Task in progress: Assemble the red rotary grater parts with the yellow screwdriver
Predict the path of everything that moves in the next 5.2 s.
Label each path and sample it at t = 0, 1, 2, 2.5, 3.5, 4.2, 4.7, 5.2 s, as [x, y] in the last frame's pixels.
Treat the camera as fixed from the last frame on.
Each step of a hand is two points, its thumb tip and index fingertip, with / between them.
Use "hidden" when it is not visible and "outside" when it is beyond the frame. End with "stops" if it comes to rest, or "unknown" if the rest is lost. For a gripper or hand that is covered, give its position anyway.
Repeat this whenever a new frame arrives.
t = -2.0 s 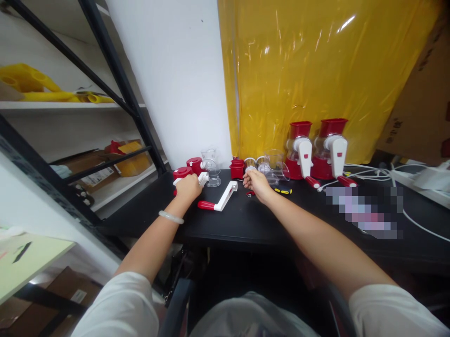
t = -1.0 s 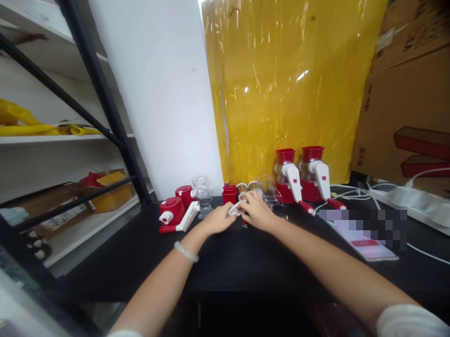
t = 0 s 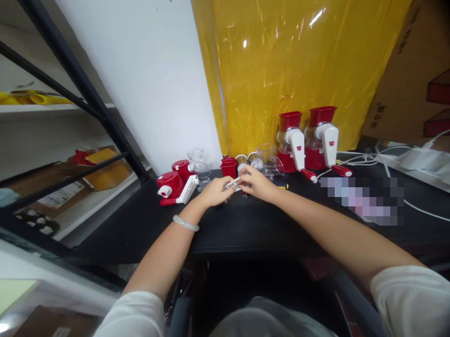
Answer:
left hand: [236, 189]/[235, 190] [234, 187]/[233, 189] [236, 191]/[234, 191] [233, 193]/[233, 190] [233, 189]/[230, 188] [235, 191]/[233, 190] [237, 193]/[239, 184] [239, 199]/[242, 177]
right hand: [239, 185]/[238, 187] [238, 185]/[236, 187] [237, 187]/[236, 189] [234, 189]/[234, 191] [246, 192]/[242, 191] [245, 180]/[240, 173] [242, 185]/[241, 181] [244, 191]/[239, 189]

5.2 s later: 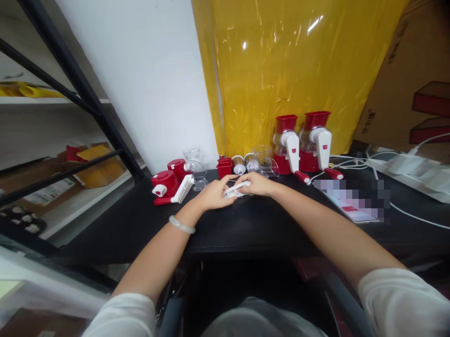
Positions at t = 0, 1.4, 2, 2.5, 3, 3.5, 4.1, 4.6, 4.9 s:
white crank handle with red grip: [234, 189] [185, 174] [183, 177] stops
left hand: [234, 199]/[237, 177] [185, 181]/[179, 178] [180, 185]/[175, 181] [183, 187]/[176, 180] unknown

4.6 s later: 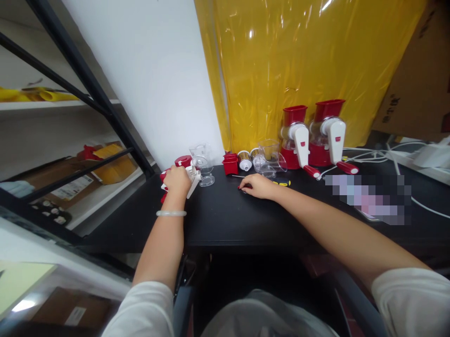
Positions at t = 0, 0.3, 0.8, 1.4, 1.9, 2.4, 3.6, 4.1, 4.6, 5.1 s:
white crank handle with red grip: [191, 174] [191, 176] [190, 176] [185, 182] stops
clear plastic grater housing: [271, 159] [271, 159] [271, 159] [265, 160] [256, 149] [225, 158] [214, 160] [214, 160] stops
yellow and black screwdriver: [282, 183] [282, 183] [282, 183] [282, 183] [282, 183] [282, 183] [276, 153] [273, 155] [272, 156] [269, 153]
left hand: [186, 179]/[183, 174] [185, 179]/[182, 174] [191, 174]/[183, 171] [222, 171]/[224, 168] [243, 178]/[241, 158] [214, 154]/[222, 155] [212, 159]/[212, 157] stops
right hand: [243, 189]/[239, 190] [243, 189]/[239, 190] [243, 188]/[240, 190] [257, 158]/[276, 144] [253, 155]/[263, 138] [252, 166]/[258, 165] [290, 140]/[294, 151] [286, 142]/[288, 154] [284, 145]/[287, 155] [285, 143]/[289, 144]

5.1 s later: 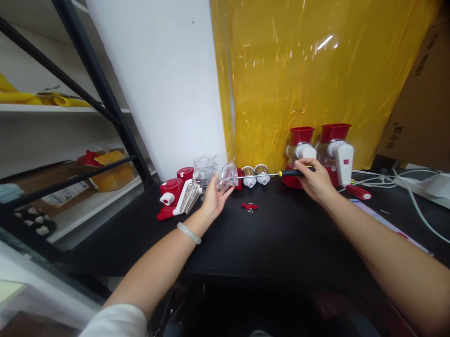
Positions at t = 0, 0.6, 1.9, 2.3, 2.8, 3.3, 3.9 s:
clear plastic grater housing: [223, 176] [224, 176] [240, 184] [243, 193] stops
yellow and black screwdriver: [288, 173] [290, 171] [319, 164] [318, 167] [309, 167] stops
left hand: [218, 173]/[219, 174] [212, 172]/[219, 171] [224, 173]/[228, 181] [228, 180]/[231, 191] [227, 186]/[227, 191] [233, 179]/[234, 175] [242, 187]/[242, 180]
right hand: [295, 161]/[299, 163] [300, 158]/[303, 164] [335, 148]/[337, 157] [333, 155]/[336, 158] [320, 151]/[321, 161] [319, 154]/[320, 161] [317, 156]/[321, 162]

